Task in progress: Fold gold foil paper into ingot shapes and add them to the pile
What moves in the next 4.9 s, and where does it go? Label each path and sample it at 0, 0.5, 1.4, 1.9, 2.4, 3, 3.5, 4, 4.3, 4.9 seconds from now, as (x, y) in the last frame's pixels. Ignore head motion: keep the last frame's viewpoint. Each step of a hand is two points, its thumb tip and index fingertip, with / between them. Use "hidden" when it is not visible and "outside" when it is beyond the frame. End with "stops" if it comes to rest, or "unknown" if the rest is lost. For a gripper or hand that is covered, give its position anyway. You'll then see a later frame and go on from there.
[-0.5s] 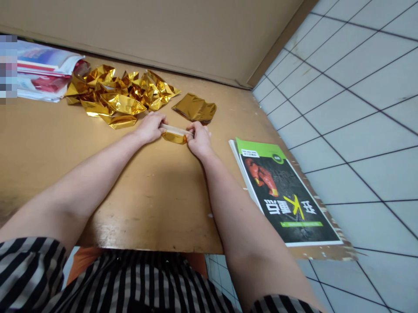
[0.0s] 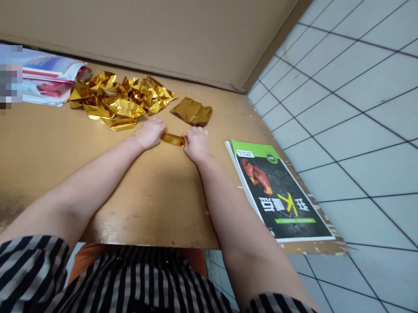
left hand: (160, 132)/(164, 134) (164, 138)/(164, 138) (180, 154)/(185, 141) (174, 151)/(176, 140) (164, 141)/(162, 140) (165, 140)/(167, 142) (165, 140)/(168, 141) (166, 140)/(169, 141) (166, 145)/(180, 140) (163, 139)/(166, 140)
right hand: (185, 138)/(180, 139) (186, 143)/(178, 144) (182, 147)/(171, 135) (180, 147)/(172, 139) (180, 145)/(173, 140) (180, 144)/(172, 139) (169, 144)/(165, 134) (180, 144)/(178, 137) stops

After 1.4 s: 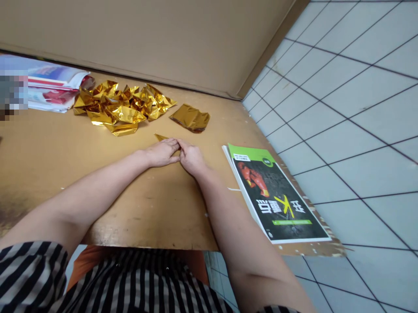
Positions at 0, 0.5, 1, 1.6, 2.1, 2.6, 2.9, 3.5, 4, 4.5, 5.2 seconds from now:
left hand: (179, 158)/(183, 146) (173, 155)/(175, 144) (164, 145)/(162, 145) (165, 144)/(167, 147) (164, 145)/(168, 146) (165, 144)/(168, 146) (165, 149)/(179, 144) (162, 144)/(165, 145) (162, 144)/(164, 145) (163, 143)/(166, 144) (165, 148)/(178, 145)
right hand: (180, 152)/(170, 139) (179, 151)/(171, 143) (179, 149)/(172, 145) (179, 148)/(171, 143) (169, 148)/(164, 139) (179, 148)/(176, 141) (179, 149)/(175, 142) (178, 148)/(175, 141) (166, 148)/(164, 139) (168, 149)/(166, 139) (179, 148)/(174, 142)

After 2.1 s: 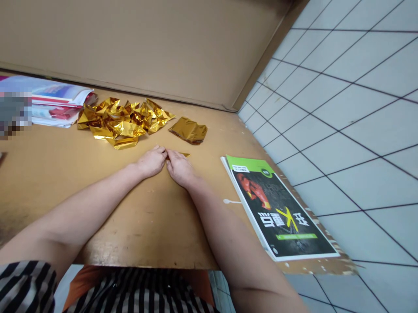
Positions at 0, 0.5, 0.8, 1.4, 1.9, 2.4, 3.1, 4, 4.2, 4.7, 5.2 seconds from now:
gold foil paper strip: (171, 153) (173, 155) (174, 155) (171, 155) (170, 153) (170, 155) (174, 155) (174, 155) (173, 155) (172, 158) (177, 146)
left hand: (163, 157)/(167, 158) (164, 157)/(167, 158) (164, 161)/(178, 156) (161, 156)/(164, 157) (161, 156)/(163, 157) (162, 156)/(165, 156) (164, 160)/(177, 157) (163, 150)/(162, 152) (162, 150)/(161, 151) (160, 153)/(160, 151) (160, 142)/(163, 145)
right hand: (168, 161)/(163, 151) (178, 161)/(175, 154) (178, 161)/(174, 154) (177, 160)/(174, 154) (165, 161)/(163, 152) (167, 162)/(165, 152) (177, 160)/(173, 154) (185, 153)/(182, 156) (185, 155)/(183, 154) (184, 159)/(184, 158) (193, 151)/(186, 152)

